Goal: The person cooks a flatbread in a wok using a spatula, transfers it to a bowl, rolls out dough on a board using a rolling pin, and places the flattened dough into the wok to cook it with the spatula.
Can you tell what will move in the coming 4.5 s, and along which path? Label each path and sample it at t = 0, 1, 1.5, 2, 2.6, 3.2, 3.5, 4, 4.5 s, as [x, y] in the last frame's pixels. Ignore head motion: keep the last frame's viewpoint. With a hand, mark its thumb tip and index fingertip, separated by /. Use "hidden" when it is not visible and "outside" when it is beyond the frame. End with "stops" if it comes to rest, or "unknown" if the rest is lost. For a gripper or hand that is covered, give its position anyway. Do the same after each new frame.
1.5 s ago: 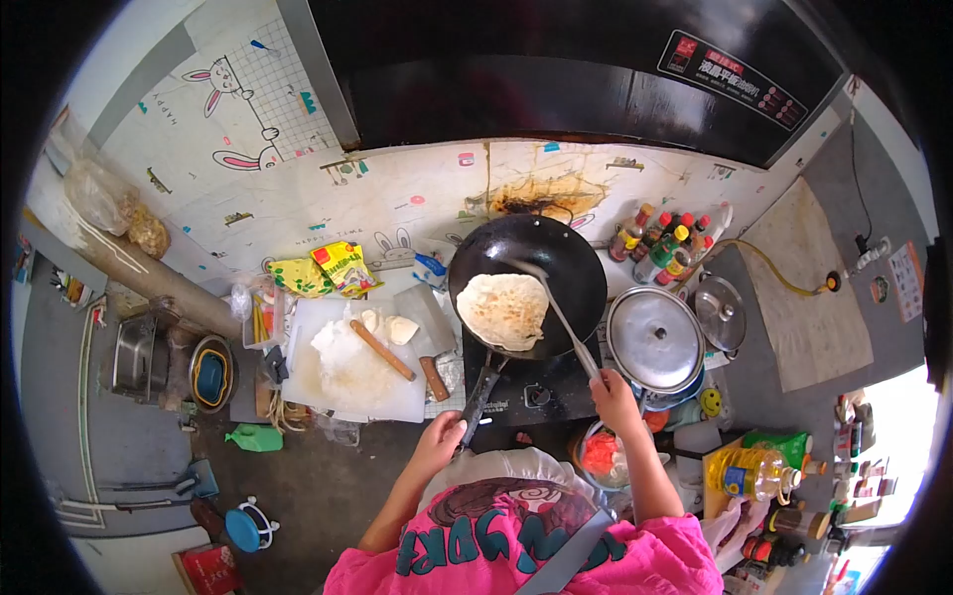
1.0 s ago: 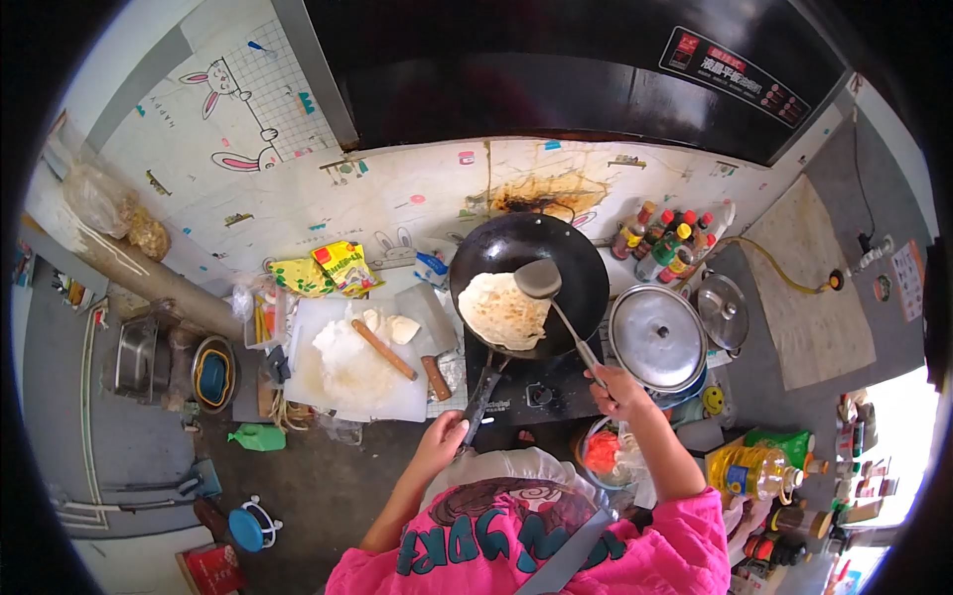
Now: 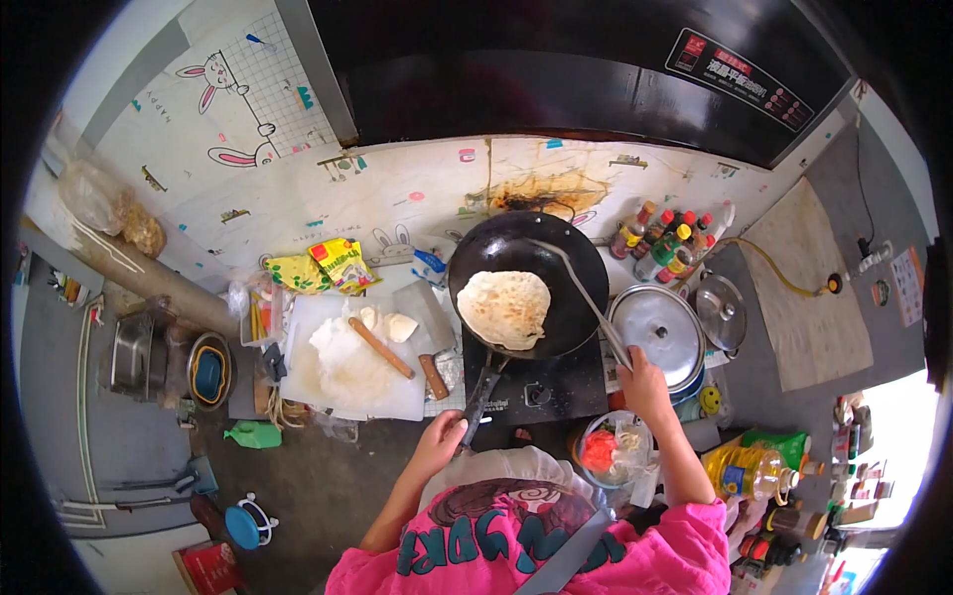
round flatbread: [503, 309] [518, 320] [524, 321] [524, 322] [524, 322] [524, 320] [521, 315] [519, 296] [519, 312]
metal spatula: [593, 306] [581, 329] [593, 328] [586, 337] [586, 333] [591, 339] [554, 343] [588, 308] [599, 333]
right hand: [618, 367]/[627, 349] [618, 383]/[621, 352] [627, 394]/[636, 358] [624, 395]/[630, 363] [630, 389]/[629, 357] [648, 391]/[644, 360] [602, 390]/[601, 365] [628, 361]/[624, 327] [659, 387]/[654, 348]

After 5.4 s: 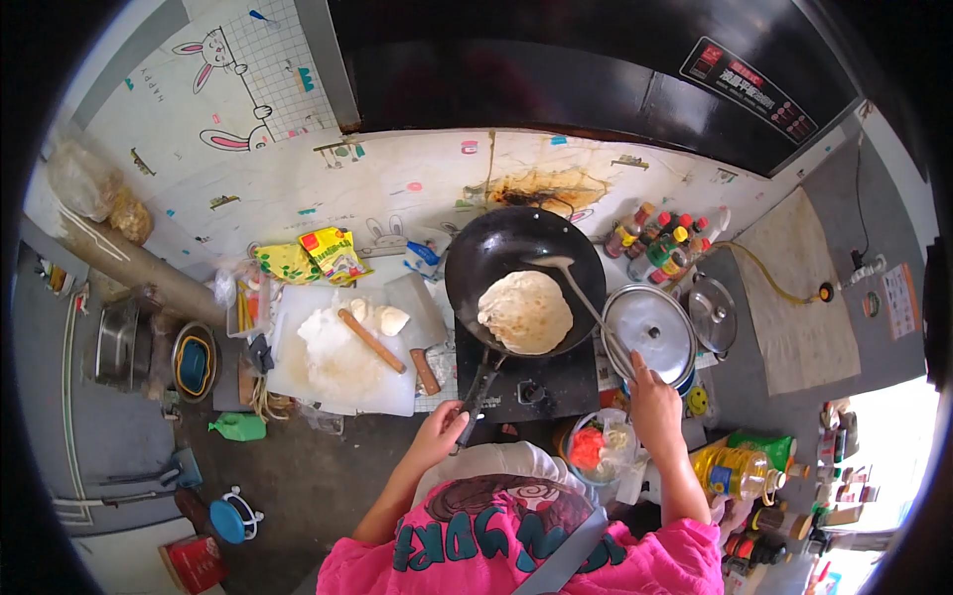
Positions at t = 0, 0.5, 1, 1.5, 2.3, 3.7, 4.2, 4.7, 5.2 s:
metal spatula: [597, 315] [580, 325] [572, 331] [578, 328] [570, 323] [580, 332] [577, 327] [608, 295] [616, 273]
right hand: [632, 387]/[639, 353] [609, 384]/[618, 353] [594, 384]/[606, 355] [597, 363]/[609, 338] [564, 387]/[583, 363] [636, 392]/[630, 350] [625, 382]/[624, 352] [654, 337]/[659, 317] [651, 288]/[659, 284]

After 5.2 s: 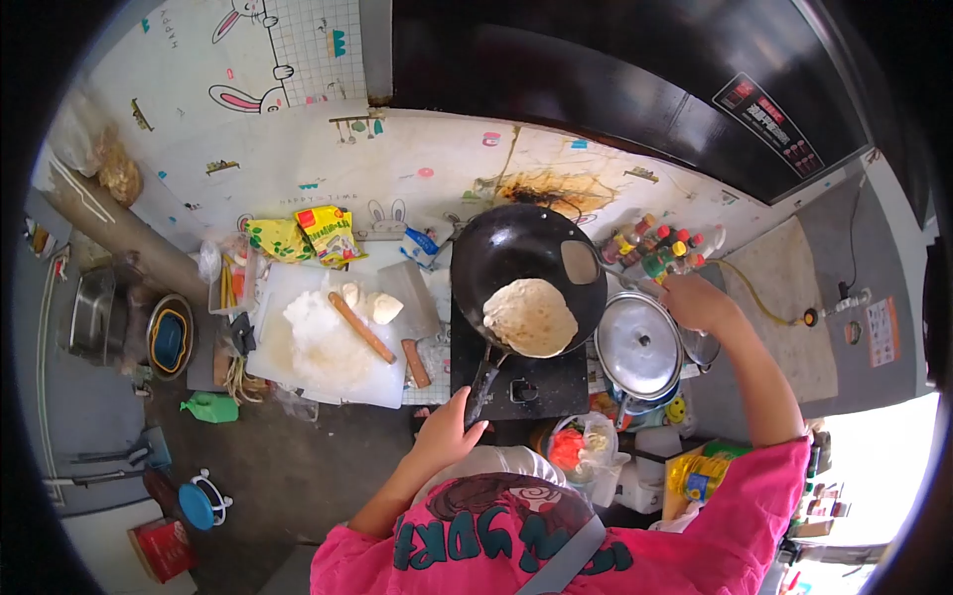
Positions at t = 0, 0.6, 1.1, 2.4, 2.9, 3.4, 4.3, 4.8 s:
round flatbread: [530, 317] [514, 313] [508, 292] [558, 252] [568, 265] [562, 268] stops
metal spatula: [628, 281] [638, 309] [634, 324] [572, 332] [583, 334] [574, 338] stops
right hand: [663, 299]/[668, 296] [689, 297]/[699, 306] [688, 316]/[689, 332] [589, 395]/[566, 397] [599, 395]/[577, 397] [590, 397]/[569, 401] [586, 396]/[566, 400] [596, 400]/[575, 403]

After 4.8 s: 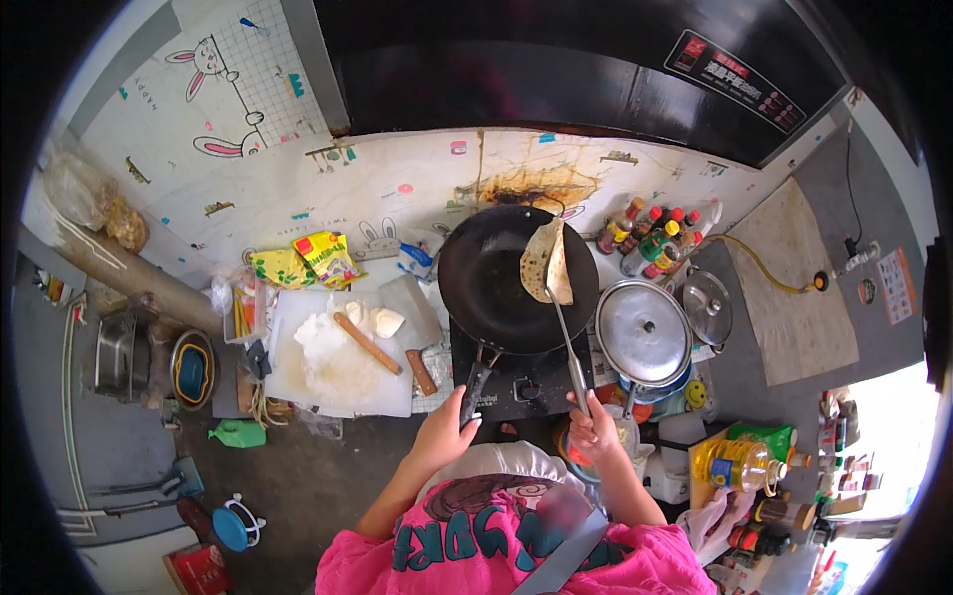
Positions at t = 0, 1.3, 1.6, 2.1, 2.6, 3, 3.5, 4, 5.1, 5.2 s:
round flatbread: [546, 263] [558, 266] [553, 268] [547, 271] [546, 270] [541, 257] [535, 244] [530, 253] stops
metal spatula: [564, 330] [594, 332] [560, 338] [545, 330] [574, 341] [547, 342] [542, 318] [578, 328] [533, 336] [533, 336]
left hand: [476, 422]/[460, 385] [478, 422]/[461, 386] [477, 421]/[460, 384] [478, 422]/[461, 384] [478, 422]/[461, 384] [478, 422]/[461, 383] [479, 420]/[463, 381] [480, 421]/[463, 383] [560, 389]/[561, 353] [565, 390]/[567, 356]
right hand: [592, 391]/[570, 397] [616, 397]/[593, 403] [600, 399]/[577, 411] [575, 374]/[557, 384] [594, 400]/[597, 422] [565, 401]/[569, 414] [558, 381]/[549, 391] [588, 395]/[574, 404] [644, 332]/[653, 321] [643, 331]/[650, 321]

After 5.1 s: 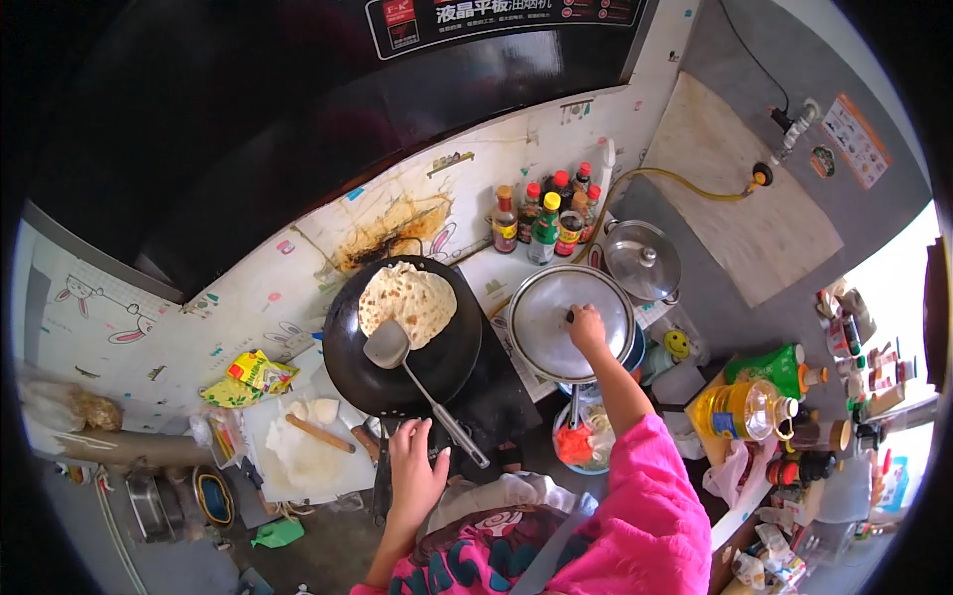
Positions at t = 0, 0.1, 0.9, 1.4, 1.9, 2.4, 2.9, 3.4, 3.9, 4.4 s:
round flatbread: [407, 305] [407, 305] [407, 305] [407, 305] [407, 305] [407, 305] [407, 305] [400, 306] [388, 309] [424, 314]
metal spatula: [426, 394] [426, 394] [426, 394] [426, 394] [426, 394] [425, 387] [441, 411] [431, 370] [420, 386] [479, 413]
large metal lid with black knob: [572, 321] [572, 321] [580, 261] [570, 230] [568, 241] stops
left hand: [445, 453]/[428, 421] [450, 452]/[435, 421] [451, 453]/[442, 430] [464, 435]/[460, 410] [463, 434]/[457, 410] [432, 458]/[421, 435] [383, 480]/[370, 462] [367, 484]/[358, 466] [371, 488]/[364, 470] [441, 494]/[442, 480]
right hand: [569, 325]/[575, 310] [568, 324]/[574, 310] [591, 265]/[600, 255] [572, 242]/[581, 236] [559, 271]/[573, 256] [454, 423]/[449, 431] [450, 441]/[454, 450] [456, 407]/[454, 421] [448, 450]/[443, 461] [523, 480]/[505, 494]

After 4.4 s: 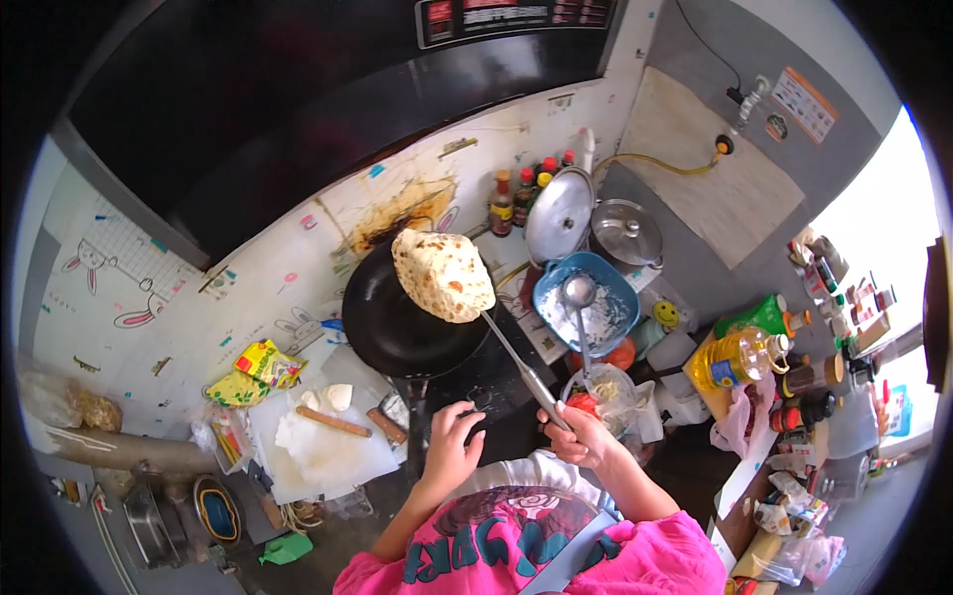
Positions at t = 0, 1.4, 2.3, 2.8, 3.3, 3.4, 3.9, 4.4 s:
round flatbread: [444, 275] [595, 285] [587, 298] [586, 307] stops
metal spatula: [509, 348] [644, 330] [635, 340] [659, 318] [589, 311] [547, 304] [475, 319] [451, 319]
steel ladle: [582, 327] [543, 319] [552, 325] [553, 322] [506, 338] [476, 357] [440, 366] [393, 358]
left hand: [481, 434]/[481, 416] [555, 373]/[552, 381] [560, 378]/[558, 388] [563, 375]/[559, 385] [521, 387]/[528, 385] [494, 391]/[501, 390] [454, 382]/[457, 388] [431, 427]/[426, 415]
right hand: [560, 402]/[545, 419] [673, 371]/[666, 380] [663, 377]/[656, 388] [676, 373]/[682, 373] [628, 355]/[620, 365] [597, 355]/[592, 364] [507, 355]/[512, 339] [491, 365]/[489, 342]

